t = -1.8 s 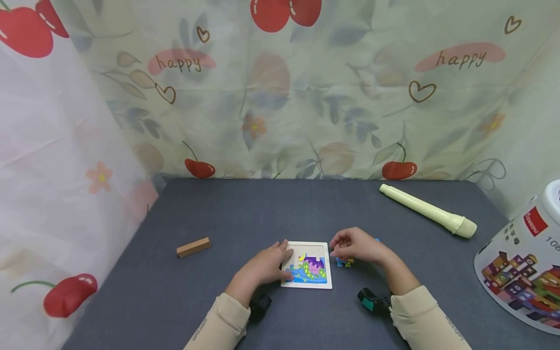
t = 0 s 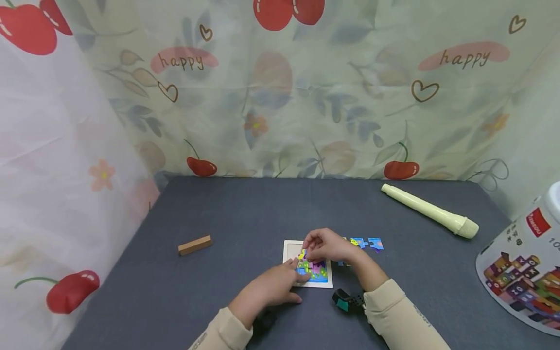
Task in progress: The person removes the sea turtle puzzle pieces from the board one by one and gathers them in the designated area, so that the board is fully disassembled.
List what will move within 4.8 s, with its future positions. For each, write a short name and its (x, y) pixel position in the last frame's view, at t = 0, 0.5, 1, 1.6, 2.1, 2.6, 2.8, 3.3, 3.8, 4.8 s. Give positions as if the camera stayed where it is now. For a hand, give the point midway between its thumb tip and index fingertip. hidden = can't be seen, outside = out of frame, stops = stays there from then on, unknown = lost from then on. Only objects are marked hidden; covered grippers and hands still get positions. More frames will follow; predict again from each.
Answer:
green, yellow and pink puzzle piece: (305, 260) (326, 260) (349, 260) (362, 260) stops
right hand: (305, 250) (325, 247) (345, 248) (360, 249) stops

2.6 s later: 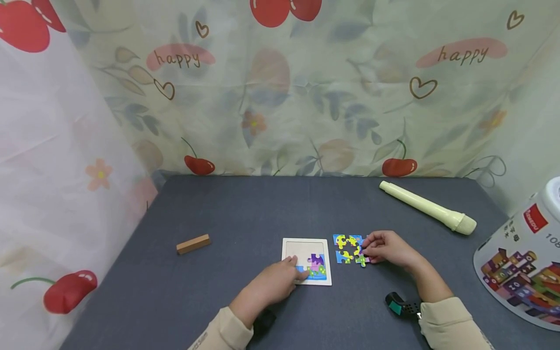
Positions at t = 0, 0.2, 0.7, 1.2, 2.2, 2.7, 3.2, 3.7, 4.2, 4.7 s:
right hand: (359, 247) (359, 247) (359, 248) (359, 248) (360, 249) (360, 250) (359, 249) (340, 244) (315, 248) (313, 252)

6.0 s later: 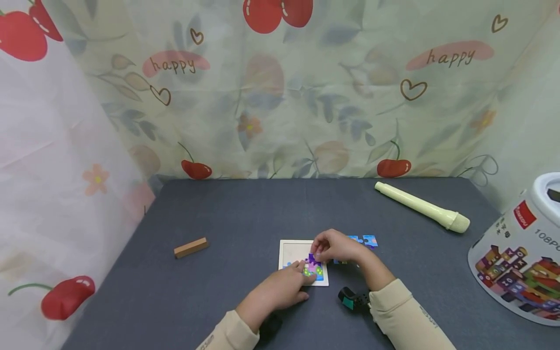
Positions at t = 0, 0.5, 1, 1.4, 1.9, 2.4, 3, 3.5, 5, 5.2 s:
purple and blue puzzle piece: (314, 258) (318, 255) (343, 254) (364, 254) (376, 256) stops
right hand: (313, 254) (316, 250) (340, 247) (360, 247) (373, 248) (373, 249) (374, 249) (374, 247) (305, 251) (295, 254)

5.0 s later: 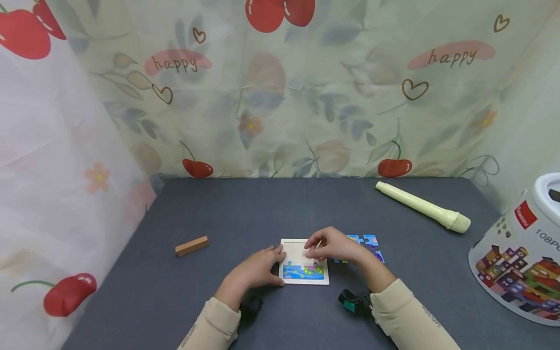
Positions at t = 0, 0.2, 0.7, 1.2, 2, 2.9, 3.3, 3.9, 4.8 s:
blue corner puzzle piece: (291, 271) (291, 271) (291, 271) (291, 271) (289, 269) (321, 270) (334, 275) (343, 279) (343, 276)
right hand: (305, 250) (296, 253) (287, 264) (289, 264) (289, 261) (319, 260) (332, 264) (340, 268) (341, 266)

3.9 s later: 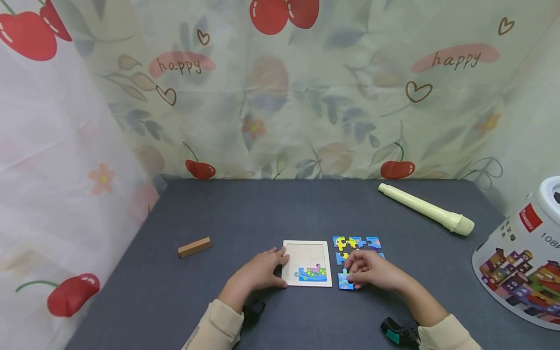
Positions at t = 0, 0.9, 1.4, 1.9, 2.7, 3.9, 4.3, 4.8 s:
right hand: (343, 270) (344, 268) (345, 269) (346, 272) (331, 261) (307, 267) stops

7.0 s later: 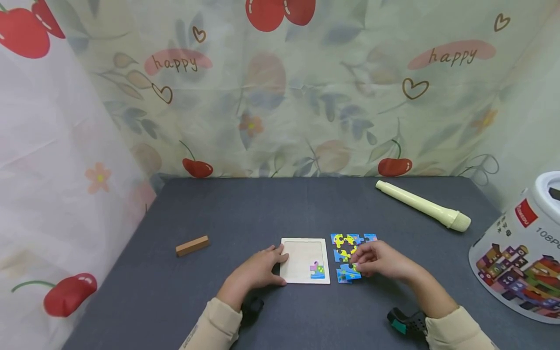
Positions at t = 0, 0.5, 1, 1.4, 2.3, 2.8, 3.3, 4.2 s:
blue and green edge puzzle piece: (352, 272) (361, 274) stops
right hand: (349, 262) (359, 263) (361, 265) (362, 266) (362, 267) (361, 266) (363, 267) (364, 272)

